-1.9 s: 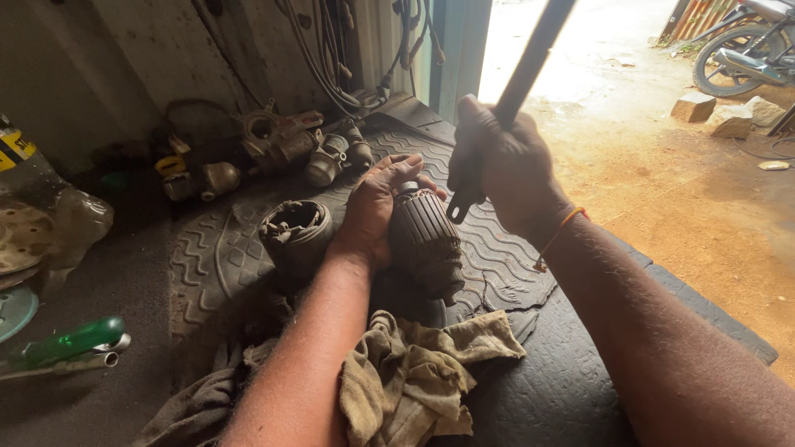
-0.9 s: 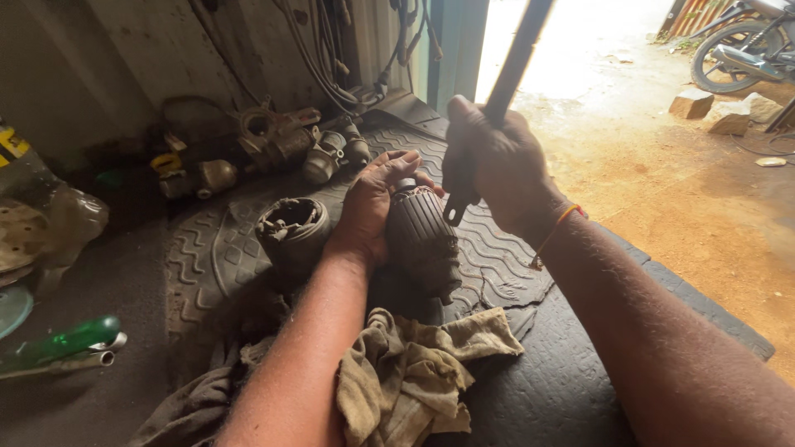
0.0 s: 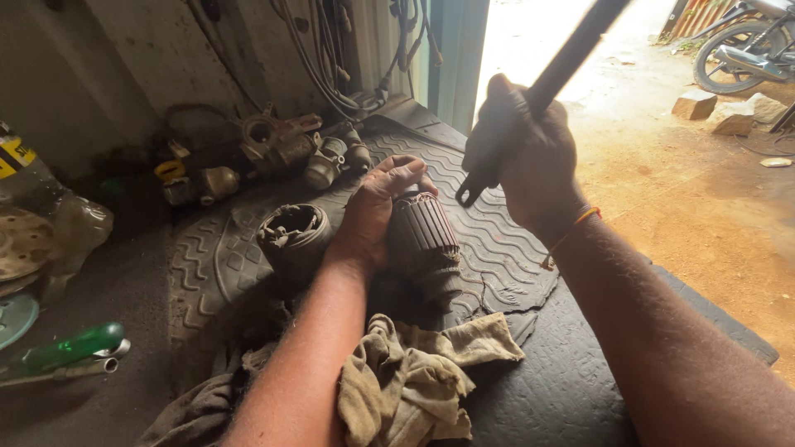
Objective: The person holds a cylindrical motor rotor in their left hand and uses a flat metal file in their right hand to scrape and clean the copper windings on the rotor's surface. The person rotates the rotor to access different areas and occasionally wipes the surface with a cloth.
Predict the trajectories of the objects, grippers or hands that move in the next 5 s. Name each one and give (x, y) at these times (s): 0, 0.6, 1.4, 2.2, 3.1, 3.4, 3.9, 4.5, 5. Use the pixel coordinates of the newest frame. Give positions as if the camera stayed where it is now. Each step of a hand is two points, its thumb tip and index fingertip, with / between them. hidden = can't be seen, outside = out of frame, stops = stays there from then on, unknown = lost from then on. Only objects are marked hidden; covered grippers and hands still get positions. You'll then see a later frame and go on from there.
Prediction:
long flat dark metal blade: (543, 92) (495, 107) (486, 109) (477, 115) (605, 255) (603, 282) (581, 295) (578, 311) (576, 299)
left hand: (417, 161)/(419, 160) (412, 163)/(414, 158) (410, 161)/(415, 158) (410, 164)/(412, 158) (405, 158)/(407, 157) stops
right hand: (506, 79)/(485, 117) (451, 107)/(444, 158) (448, 110)/(441, 159) (441, 117)/(436, 164) (488, 224)/(487, 220) (483, 243)/(488, 231) (460, 245)/(466, 233) stops

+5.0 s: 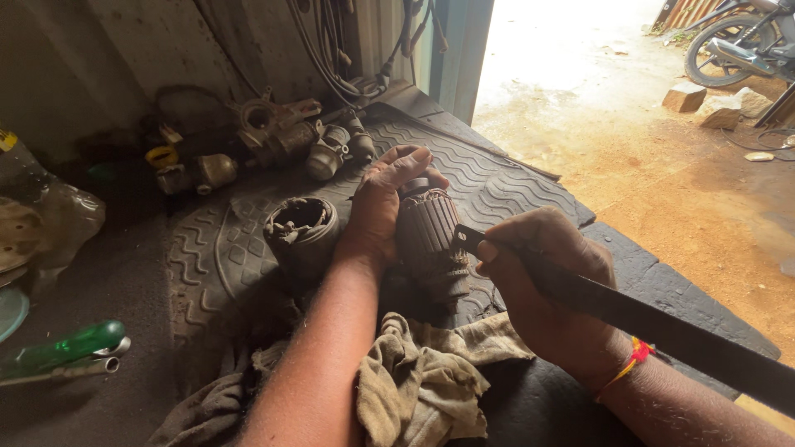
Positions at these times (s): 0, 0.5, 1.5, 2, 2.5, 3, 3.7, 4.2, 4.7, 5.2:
long flat dark metal blade: (611, 307) (615, 304) (621, 279) (611, 289) (618, 280) (612, 292) (611, 294) (611, 301) (605, 301) (621, 282)
right hand: (487, 248)/(497, 241) (486, 240)/(500, 230) (511, 220)/(516, 222) (492, 231)/(496, 227) (508, 231)/(509, 234) (491, 241)/(498, 242) (490, 240)/(496, 241) (493, 241)/(499, 242) (483, 238)/(490, 234) (509, 225)/(515, 230)

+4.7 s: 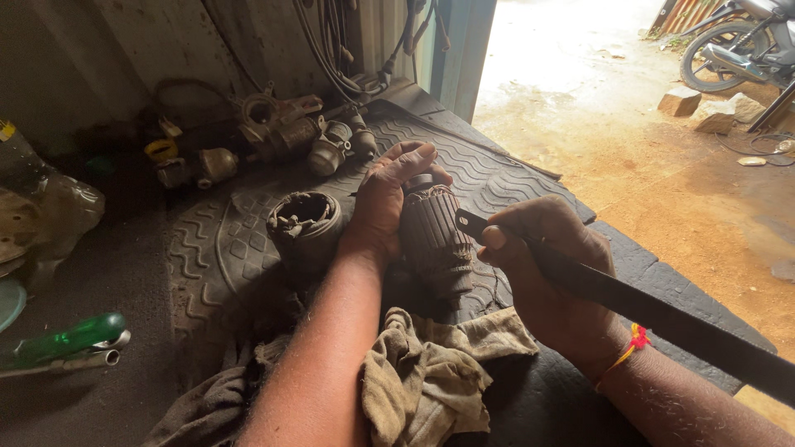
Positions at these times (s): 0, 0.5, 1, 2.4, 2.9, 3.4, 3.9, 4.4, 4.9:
long flat dark metal blade: (614, 296) (630, 277) (618, 286) (614, 300) (614, 292) stops
right hand: (492, 233)/(498, 229) (518, 220)/(523, 225) (499, 230)/(503, 229) (499, 227)/(504, 223) (500, 228)/(502, 231) (502, 228)/(501, 234) (495, 228)/(496, 227) stops

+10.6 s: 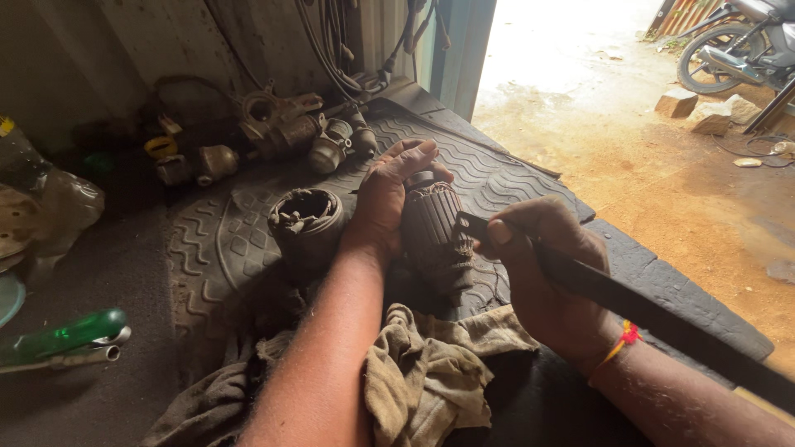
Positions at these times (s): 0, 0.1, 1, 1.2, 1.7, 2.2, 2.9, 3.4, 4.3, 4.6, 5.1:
long flat dark metal blade: (612, 296) (613, 295) (601, 325) (607, 308) (629, 252) (622, 244) (579, 273) (581, 276) (558, 284) (566, 276) (563, 283)
right hand: (499, 225)/(501, 226) (502, 216)/(504, 214) (486, 232)/(503, 234) (489, 231)/(505, 233) (522, 212)/(530, 212) (524, 206)/(529, 188) (516, 253)/(512, 237) (515, 254)/(512, 246) (491, 251)/(508, 239) (497, 244)/(514, 233) (491, 251)/(509, 243)

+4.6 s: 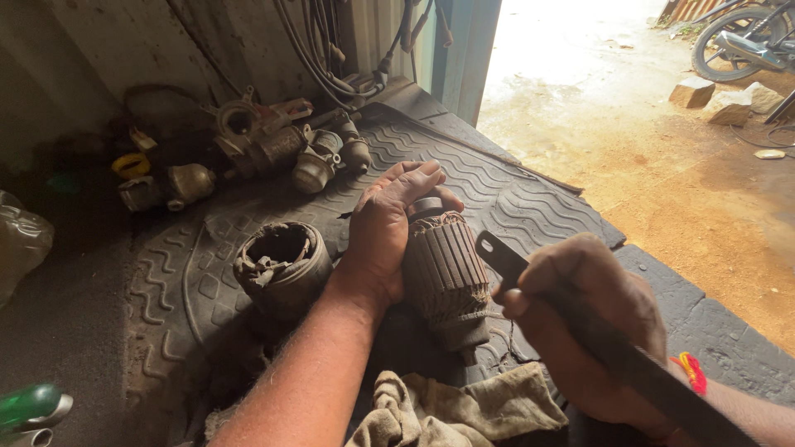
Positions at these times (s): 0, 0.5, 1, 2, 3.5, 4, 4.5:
long flat dark metal blade: (607, 346) (604, 356) (588, 341) (599, 347) (607, 345) (604, 348) (601, 336)
right hand: (515, 297)/(538, 287) (509, 306)/(531, 298) (512, 288)/(523, 274) (514, 295)/(529, 287) (524, 294)/(528, 282) (531, 290)/(529, 280) (529, 281)/(527, 275)

